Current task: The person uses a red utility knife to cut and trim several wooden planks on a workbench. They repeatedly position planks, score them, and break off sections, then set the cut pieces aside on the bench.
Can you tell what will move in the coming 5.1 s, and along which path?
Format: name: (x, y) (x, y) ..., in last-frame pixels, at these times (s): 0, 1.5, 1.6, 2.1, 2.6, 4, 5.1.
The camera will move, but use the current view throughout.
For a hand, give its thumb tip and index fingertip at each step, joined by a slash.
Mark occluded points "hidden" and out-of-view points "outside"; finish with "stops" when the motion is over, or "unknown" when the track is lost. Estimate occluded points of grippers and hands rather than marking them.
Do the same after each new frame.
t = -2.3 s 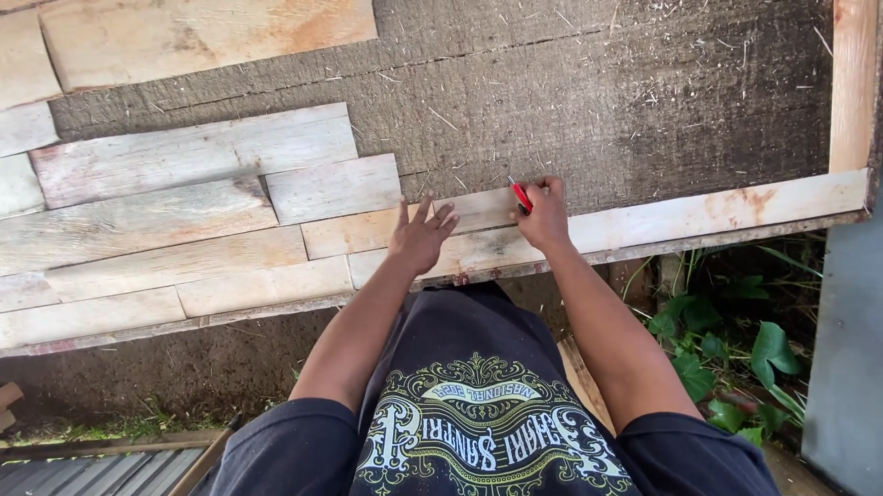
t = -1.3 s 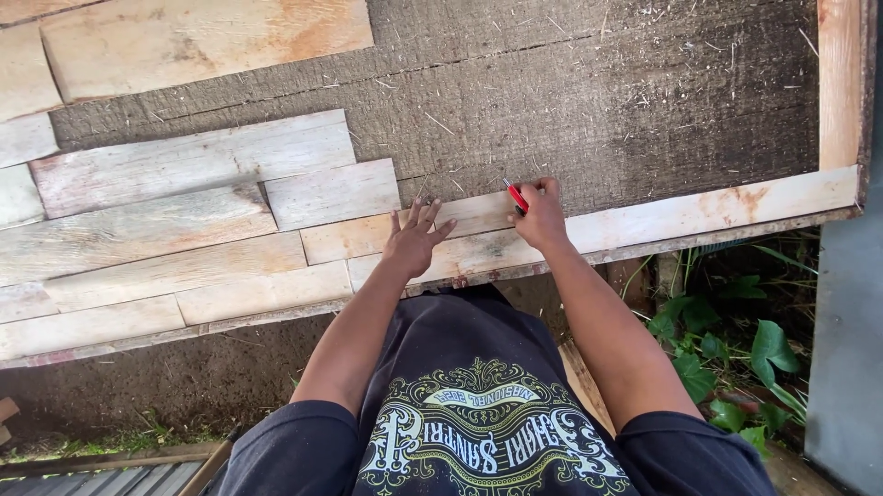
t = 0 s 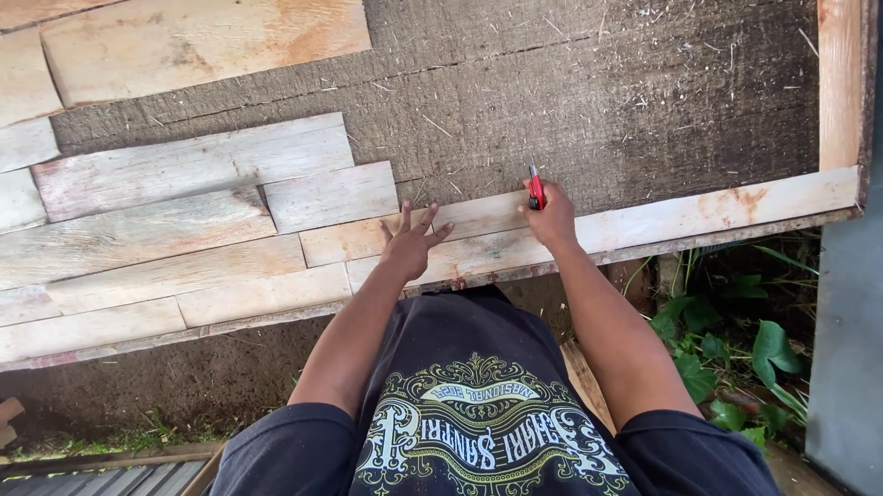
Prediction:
red utility knife: (537, 192) (448, 190) (437, 188) (429, 181) (548, 215) (405, 233) (291, 278)
left hand: (417, 252)/(450, 230) (434, 255)/(445, 223) (435, 256)/(444, 226) (437, 257)/(445, 229) (438, 255)/(444, 220) (323, 297)/(296, 265) (211, 318)/(195, 277)
right hand: (517, 209)/(525, 182) (437, 208)/(443, 197) (431, 205)/(436, 197) (419, 195)/(433, 196) (528, 208)/(531, 216) (391, 249)/(396, 230) (294, 295)/(290, 267)

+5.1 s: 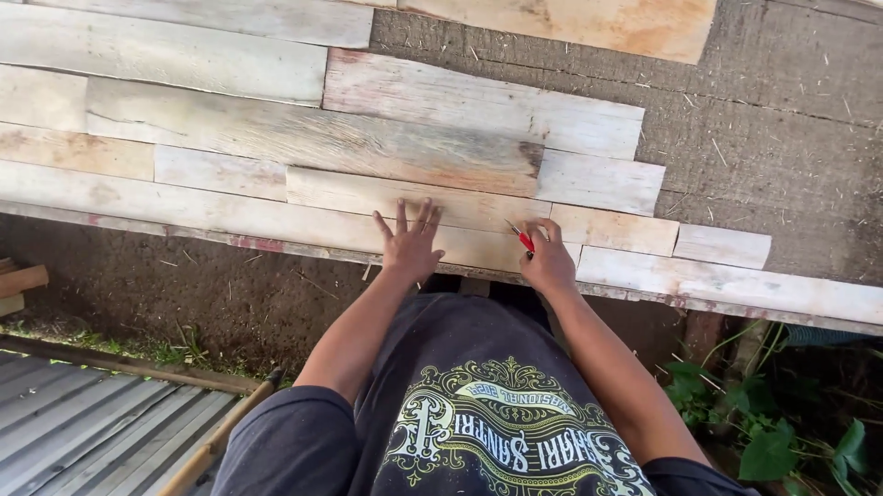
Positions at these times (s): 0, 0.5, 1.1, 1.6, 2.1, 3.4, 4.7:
red utility knife: (526, 241) (553, 248) (553, 241) (522, 223) (443, 194) (433, 167) (437, 99)
left hand: (443, 253)/(438, 209) (477, 269)/(478, 222) (490, 262)/(485, 218) (441, 246)/(429, 206) (329, 194)/(322, 150) (312, 178)/(301, 140) (383, 155)/(373, 110)
right hand: (525, 258)/(525, 230) (549, 265)/(557, 232) (553, 258)/(555, 224) (523, 241)/(524, 205) (437, 208)/(446, 173) (423, 179)/(433, 147) (436, 115)/(431, 85)

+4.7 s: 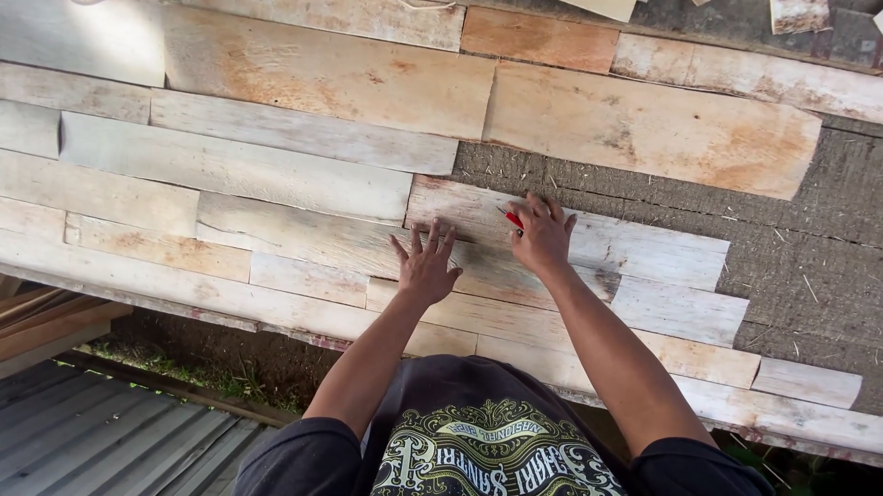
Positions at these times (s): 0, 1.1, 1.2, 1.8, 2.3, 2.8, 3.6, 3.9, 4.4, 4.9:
red utility knife: (515, 219) (477, 161) (477, 161) (486, 162) (495, 160) (494, 159) (509, 169) (517, 170) (494, 162) (509, 157)
left hand: (461, 273)/(453, 229) (426, 210)/(409, 165) (426, 210)/(409, 164) (426, 211)/(409, 166) (426, 212)/(409, 167) (425, 213)/(408, 168) (426, 211)/(408, 167) (451, 195)/(437, 144) (465, 187)/(451, 140) (467, 176)/(452, 131)
right hand: (512, 234)/(510, 205) (456, 170)/(466, 165) (457, 171)/(466, 164) (463, 155)/(473, 155) (473, 151)/(484, 150) (472, 152)/(484, 149) (488, 155)/(499, 155) (497, 156)/(505, 158) (471, 161)/(488, 144) (483, 157)/(499, 138)

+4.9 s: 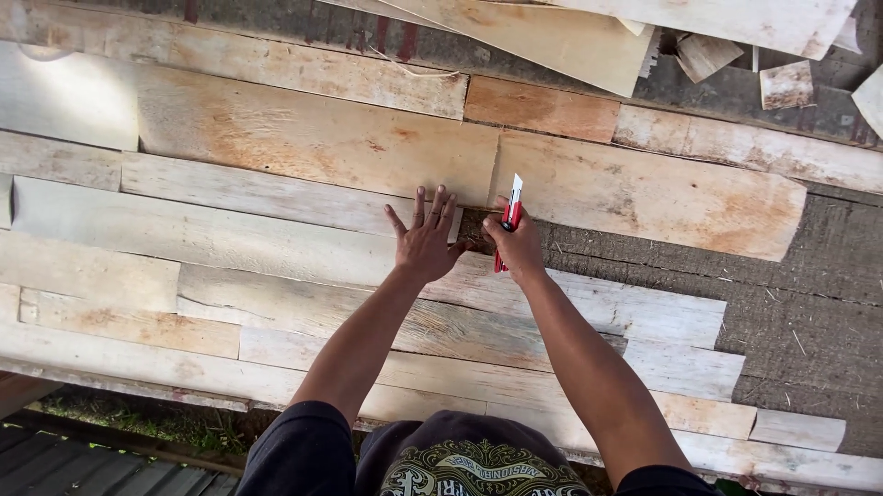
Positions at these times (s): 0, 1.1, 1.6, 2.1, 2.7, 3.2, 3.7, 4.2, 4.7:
red utility knife: (510, 219) (567, 282) (558, 343) (686, 328) (702, 333) (708, 339) (704, 335) (698, 331) (691, 329)
left hand: (471, 243)/(453, 196) (471, 303)/(466, 255) (460, 347)/(457, 297) (516, 361)/(524, 309) (518, 353)/(529, 307) (522, 355)/(533, 309) (522, 353)/(534, 308) stops
right hand: (485, 220)/(499, 199) (545, 284)/(567, 259) (552, 352)/(558, 322) (662, 328)/(686, 321) (680, 332)/(705, 326) (687, 329)/(708, 321) (682, 327)/(707, 325) (674, 326)/(706, 321) (669, 324)/(701, 320)

